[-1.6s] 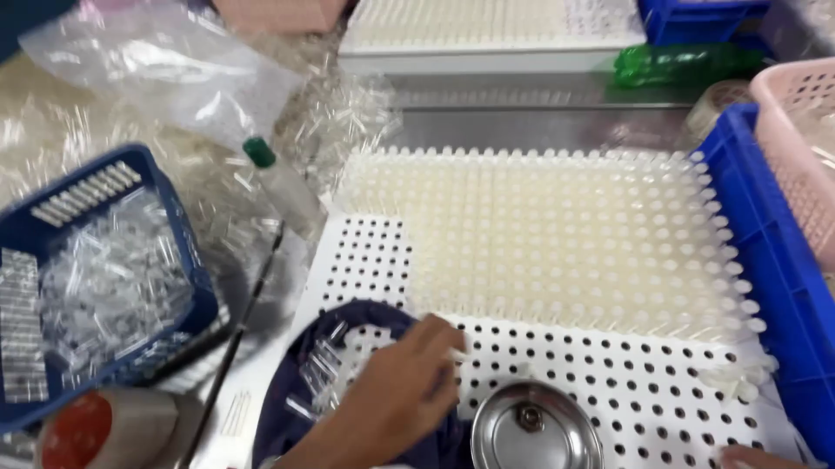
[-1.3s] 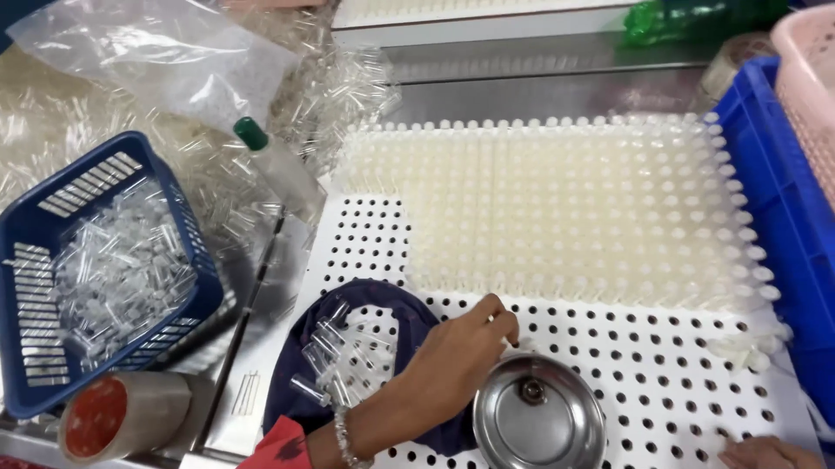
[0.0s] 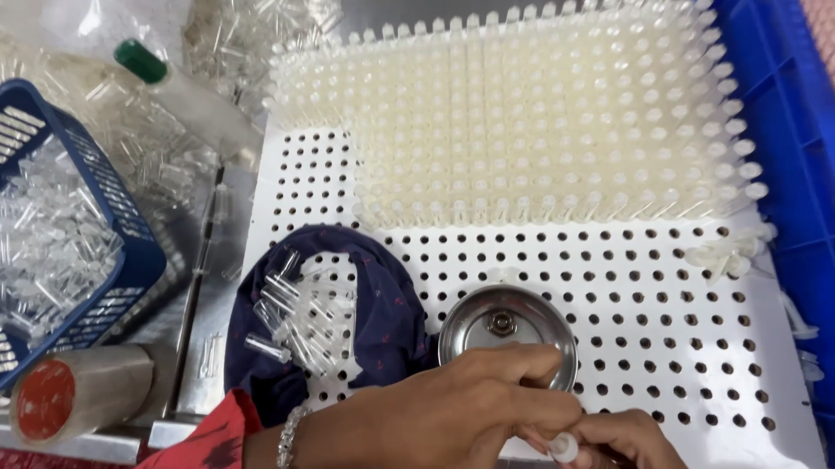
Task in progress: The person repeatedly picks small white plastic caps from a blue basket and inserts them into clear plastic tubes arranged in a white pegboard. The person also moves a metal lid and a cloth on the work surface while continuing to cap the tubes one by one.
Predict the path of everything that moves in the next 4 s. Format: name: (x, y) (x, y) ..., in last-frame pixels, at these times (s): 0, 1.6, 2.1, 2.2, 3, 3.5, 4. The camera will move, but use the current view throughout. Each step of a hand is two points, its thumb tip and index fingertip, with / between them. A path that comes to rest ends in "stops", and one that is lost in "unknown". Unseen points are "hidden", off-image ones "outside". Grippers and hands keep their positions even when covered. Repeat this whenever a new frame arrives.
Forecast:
clear plastic tube: hidden hidden hidden hidden (428, 323) (439, 286) (484, 321)
white applicator cap: hidden hidden hidden hidden (671, 384) (651, 376) (598, 407)
left hand: (541, 429)/(542, 430) (319, 228)/(302, 212) (328, 273)/(317, 268) (326, 258)/(321, 254) (431, 333)/(443, 323) (428, 320)/(453, 300) (485, 338)/(510, 321)

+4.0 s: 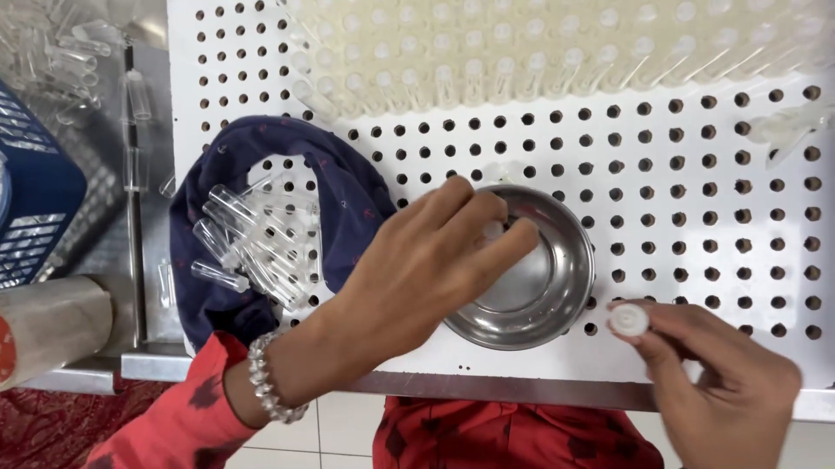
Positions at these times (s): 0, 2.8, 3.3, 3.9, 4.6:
clear plastic tube: hidden (497, 224) (516, 230) (511, 397) (131, 84)
white applicator cap: hidden hidden (594, 316) (541, 401) (173, 84)
left hand: (492, 253)/(529, 235) (489, 224)/(512, 210) (499, 252)/(540, 239) (482, 392)/(483, 388) (156, 85)/(155, 71)

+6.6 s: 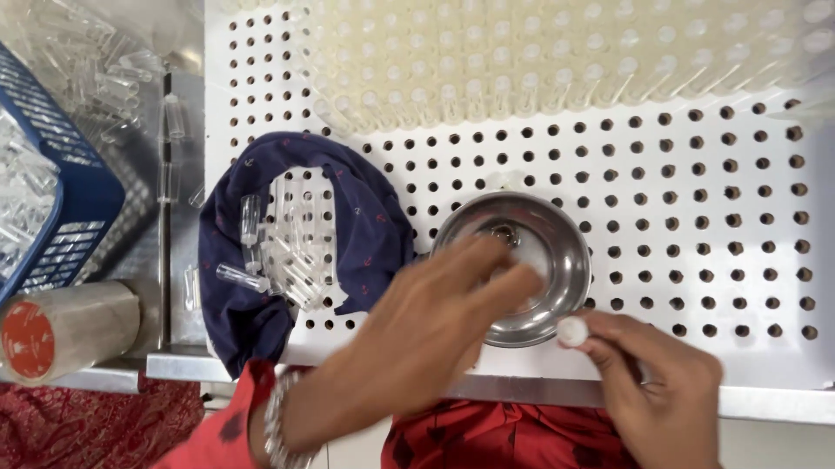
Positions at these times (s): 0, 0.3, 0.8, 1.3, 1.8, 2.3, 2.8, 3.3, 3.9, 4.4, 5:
clear plastic tube: (523, 348) (521, 370) hidden hidden hidden hidden hidden hidden hidden hidden hidden
white applicator cap: (571, 331) (542, 379) (441, 245) (327, 93) hidden hidden hidden hidden hidden hidden hidden
clear plastic tube: hidden hidden hidden hidden hidden (284, 194) (466, 189) (416, 190) (518, 292) (529, 346) (438, 242)
white applicator cap: hidden hidden hidden hidden hidden outside (788, 211) (710, 259) (630, 277) (566, 321) (481, 269)
left hand: (490, 310)/(525, 279) (500, 383)/(517, 372) (414, 271)/(419, 248) (293, 108)/(313, 79) (340, 220)/(311, 206) (320, 204)/(291, 167) (448, 232)/(477, 204) (403, 210)/(421, 203) (491, 328)/(535, 298) (539, 356)/(518, 325) (392, 229)/(386, 227)
right hand: (588, 331)/(588, 307) (568, 377)/(549, 359) (633, 325)/(610, 290) (793, 145)/outside (834, 128)/outside outside (709, 230)/(728, 228) (708, 266)/(714, 257) (640, 282)/(650, 268) (573, 321)/(573, 303) (584, 308)/(575, 300)

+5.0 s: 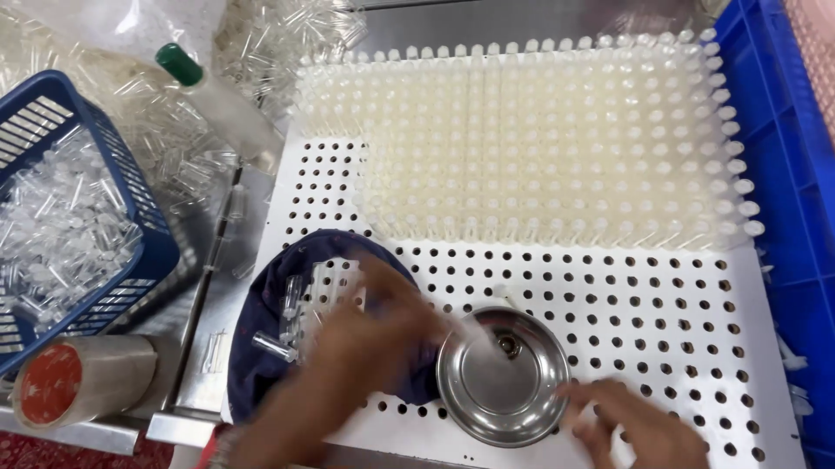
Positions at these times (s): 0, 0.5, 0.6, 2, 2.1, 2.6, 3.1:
white applicator cap: hidden hidden hidden hidden hidden (622, 363) (638, 388)
left hand: (423, 312)/(419, 310) (358, 236)/(359, 217) (356, 246)/(346, 229) (424, 304)/(453, 285) stops
right hand: (568, 416)/(559, 409) (553, 327)/(578, 302) (551, 326)/(576, 299) (645, 381)/(638, 363) (633, 391)/(624, 373) (625, 363)/(632, 361) (639, 382)/(642, 373)

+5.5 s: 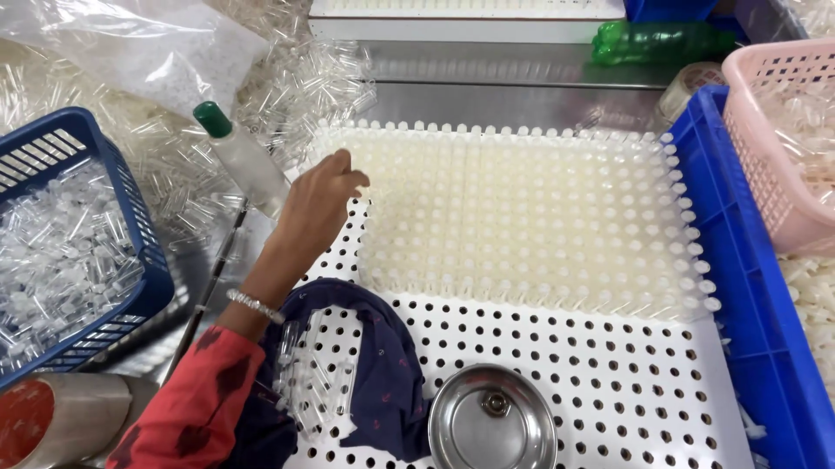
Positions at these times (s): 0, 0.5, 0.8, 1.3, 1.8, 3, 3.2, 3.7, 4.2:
handful of white applicator caps: hidden hidden hidden hidden hidden outside outside outside (667, 379)
left hand: (346, 187)/(366, 182) (573, 290)/(615, 270) outside outside outside outside outside outside (695, 379)/(702, 367)

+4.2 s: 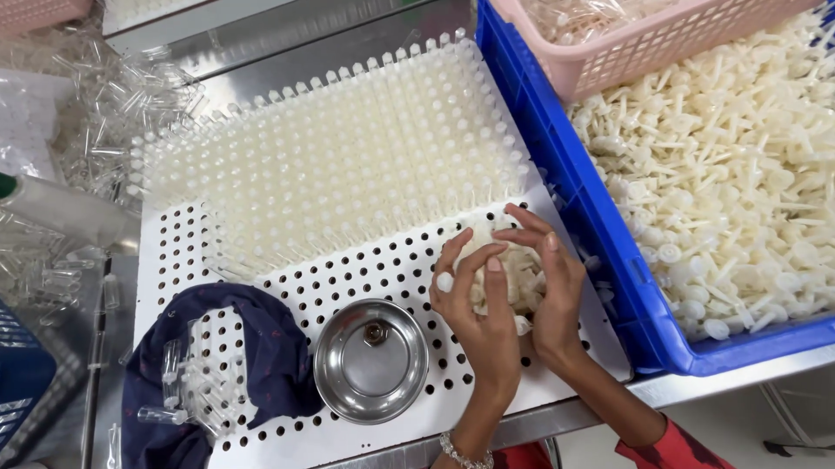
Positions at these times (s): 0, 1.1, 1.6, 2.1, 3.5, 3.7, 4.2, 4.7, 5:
white pegboard tray: (352, 224) (352, 224) (341, 227) (302, 237) (317, 231) stops
handful of white applicator caps: (509, 271) (465, 272) stops
clear plastic tube: hidden hidden hidden hidden hidden (201, 347) (301, 351) (334, 329) (356, 391)
white applicator cap: hidden hidden hidden hidden (624, 366) (640, 348) (569, 350) (497, 377) (429, 386)
right hand: (554, 236)/(502, 239) (503, 320)/(528, 265) (508, 331)/(535, 280) (458, 329)/(502, 282) (618, 359)/(617, 350) (625, 346)/(619, 336) (582, 351)/(587, 349) (498, 390)/(489, 377) (428, 389)/(427, 372)

